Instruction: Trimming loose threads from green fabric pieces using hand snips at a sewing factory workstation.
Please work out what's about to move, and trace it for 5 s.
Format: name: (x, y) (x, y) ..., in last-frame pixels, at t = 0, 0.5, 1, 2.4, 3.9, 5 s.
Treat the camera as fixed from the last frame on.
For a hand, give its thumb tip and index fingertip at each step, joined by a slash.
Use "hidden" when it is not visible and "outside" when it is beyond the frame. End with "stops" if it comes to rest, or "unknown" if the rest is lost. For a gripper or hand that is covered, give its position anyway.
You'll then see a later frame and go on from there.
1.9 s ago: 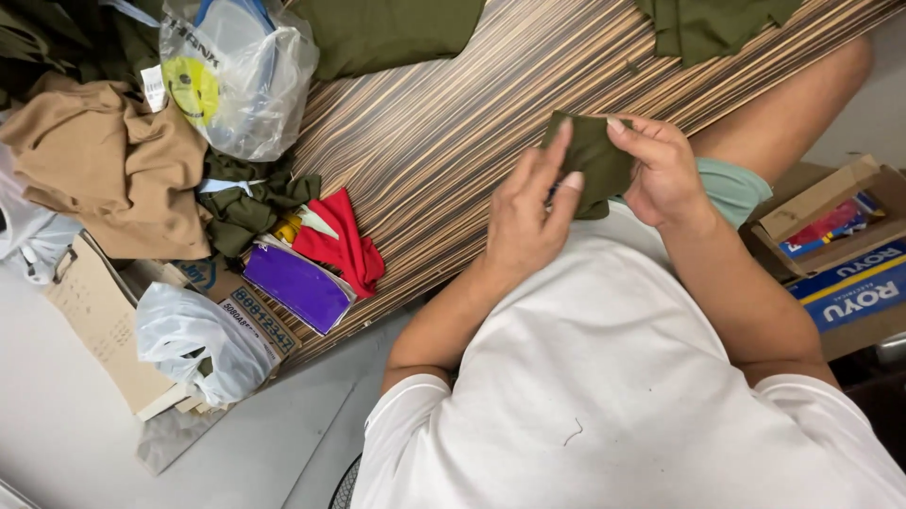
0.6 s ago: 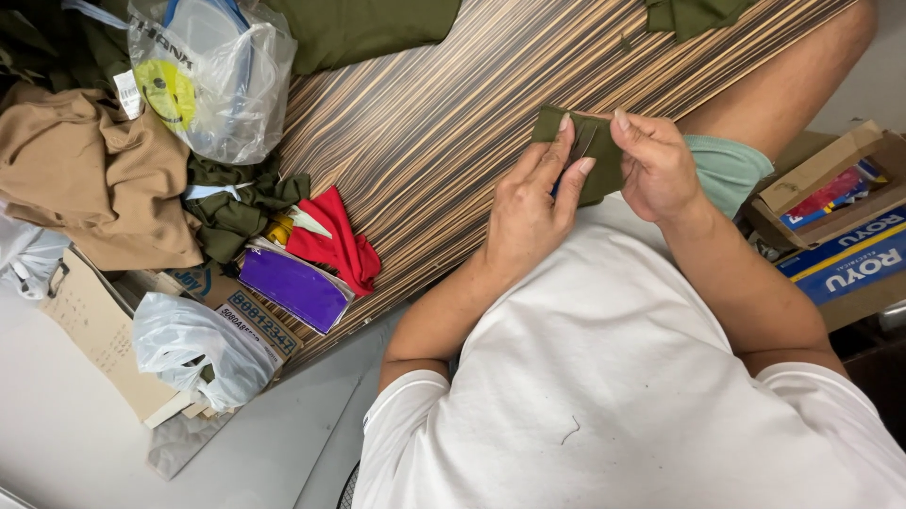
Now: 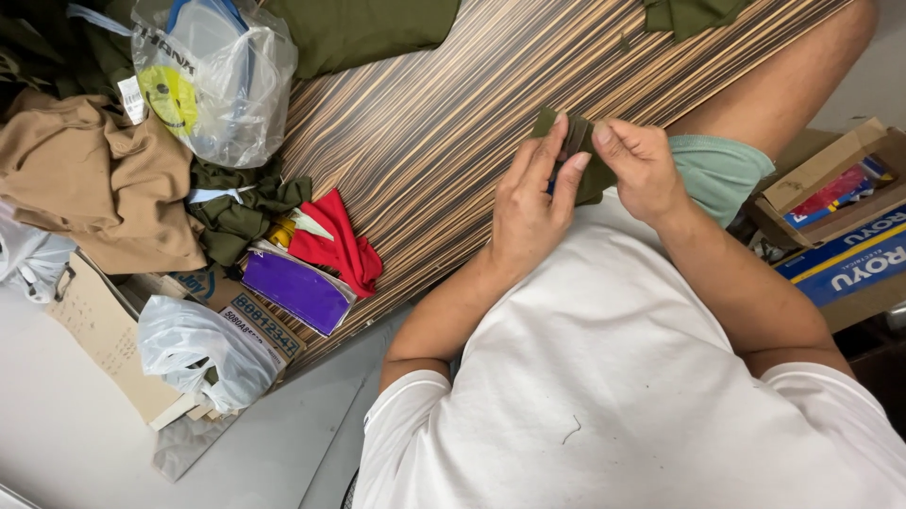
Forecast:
olive green fabric piece: (589, 156) (597, 161) (590, 171) (592, 176) (594, 176) (600, 168)
blue-handled thread snips: (565, 153) (570, 153) (553, 142) (545, 140) (544, 141) (560, 141)
left hand: (582, 160)/(562, 114) (585, 161)/(573, 114) (561, 149)/(557, 104) (590, 137)/(590, 131) (567, 124)/(572, 124) (582, 133)/(582, 136)
right hand: (600, 128)/(596, 163) (589, 141)/(586, 152) (586, 142)/(581, 123) (623, 130)/(608, 172) (583, 151)/(589, 125) (623, 122)/(618, 125)

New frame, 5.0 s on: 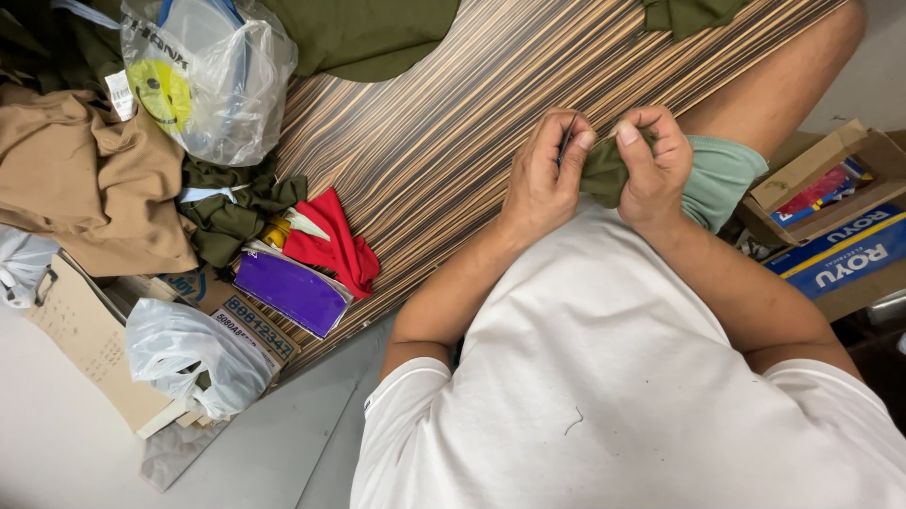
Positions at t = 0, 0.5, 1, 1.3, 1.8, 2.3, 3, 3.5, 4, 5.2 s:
olive green fabric piece: (603, 170) (598, 166) (602, 144) (583, 145) (614, 152) (602, 165) (611, 179) (656, 134) (648, 143) (642, 150)
blue-handled thread snips: (565, 143) (550, 129) (534, 139) (521, 131) (504, 117) (568, 123) (563, 153) (573, 110) (615, 155) (622, 153)
left hand: (587, 134)/(586, 138) (571, 122)/(577, 130) (556, 121)/(565, 138) (532, 101)/(545, 111) (539, 104)/(536, 94) (600, 126)/(592, 118) (604, 148)/(597, 164) (620, 120)/(607, 80) (631, 149)/(641, 93) (634, 153)/(640, 106)
right hand: (624, 124)/(619, 127) (570, 159)/(589, 140) (588, 141)/(586, 125) (566, 149)/(568, 131) (586, 139)/(596, 116) (588, 151)/(596, 145) (615, 129)/(597, 142) (699, 94)/(686, 122) (672, 94)/(646, 102) (673, 118)/(644, 128)

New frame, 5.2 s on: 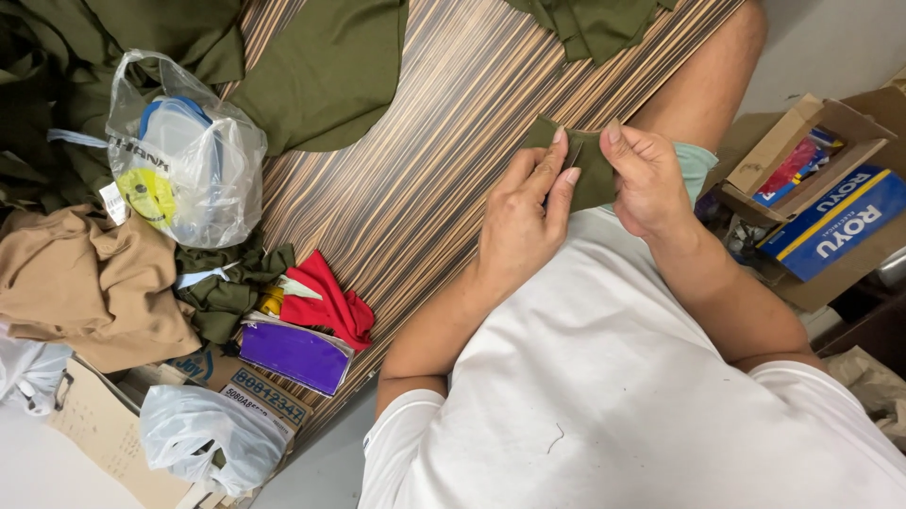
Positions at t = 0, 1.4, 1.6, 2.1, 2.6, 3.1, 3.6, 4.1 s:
olive green fabric piece: (587, 167) (584, 167) (581, 176) (586, 181) (580, 190) (571, 195) (572, 193) (561, 208)
blue-handled thread snips: (562, 175) (555, 174) (546, 172) (540, 179) (441, 157) (516, 165) (510, 157) (508, 169)
left hand: (573, 173)/(567, 132) (577, 170)/(560, 127) (568, 167)/(556, 126) (568, 170)/(553, 131) (441, 142)/(435, 111) (538, 158)/(560, 133) (530, 149)/(543, 168) (529, 157)/(541, 175)
right hand: (614, 132)/(591, 145) (610, 135)/(600, 170) (596, 143)/(595, 175) (582, 161)/(586, 163) (578, 163)/(577, 167) (563, 173)/(560, 163) (554, 189)/(563, 181) (545, 213)/(556, 201)

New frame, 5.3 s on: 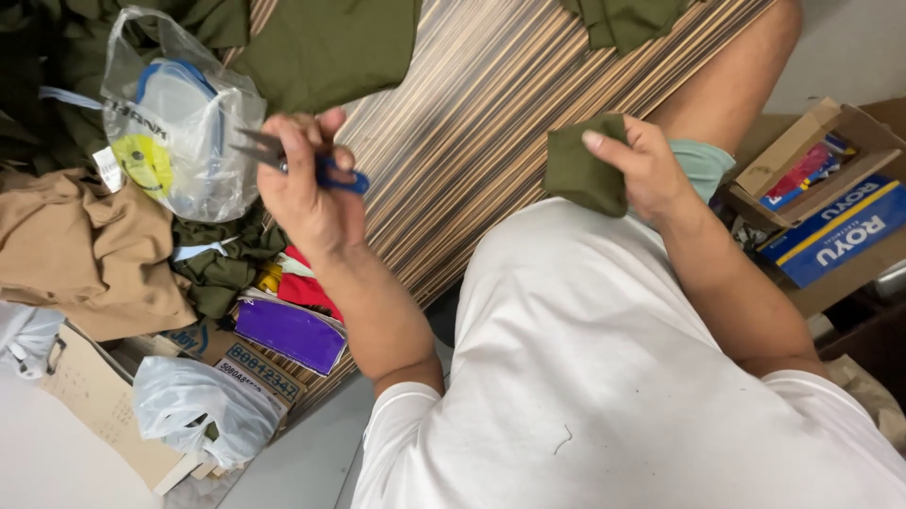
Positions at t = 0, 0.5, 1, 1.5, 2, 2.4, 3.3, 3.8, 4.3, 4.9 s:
olive green fabric piece: (585, 167) (809, 12) (844, 119) (875, 213) (752, 136) (568, 122) (464, 80) (385, 59) (329, 71) (335, 69)
blue-handled thread snips: (300, 161) (414, 175) (822, 77) (733, 120) (650, 159) (465, 159) (352, 182) (306, 181) (294, 168) (276, 160)
left hand: (293, 130)/(305, 136) (438, 157)/(434, 155) (808, 93)/(817, 77) (684, 159)/(735, 120) (699, 169)/(684, 150) (497, 142)/(484, 135) (360, 171)/(354, 170) (316, 167)/(305, 168) (300, 150)/(295, 151) (277, 136)/(291, 144)
right hand: (583, 142)/(583, 143) outside unknown

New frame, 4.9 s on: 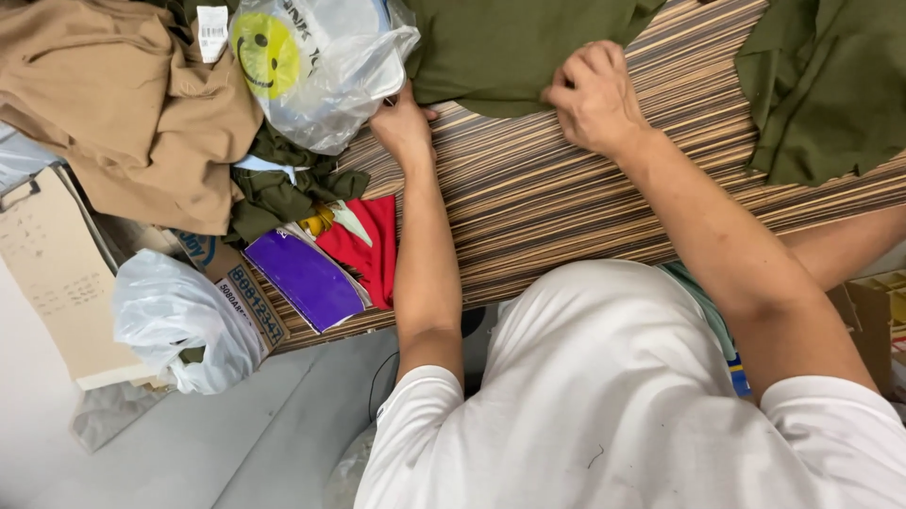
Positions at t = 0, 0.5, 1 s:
left hand: (405, 80)/(411, 93) (407, 111)/(402, 123) (425, 68)/(413, 23)
right hand: (559, 95)/(545, 89) (533, 136)/(541, 77) (538, 145)/(541, 85)

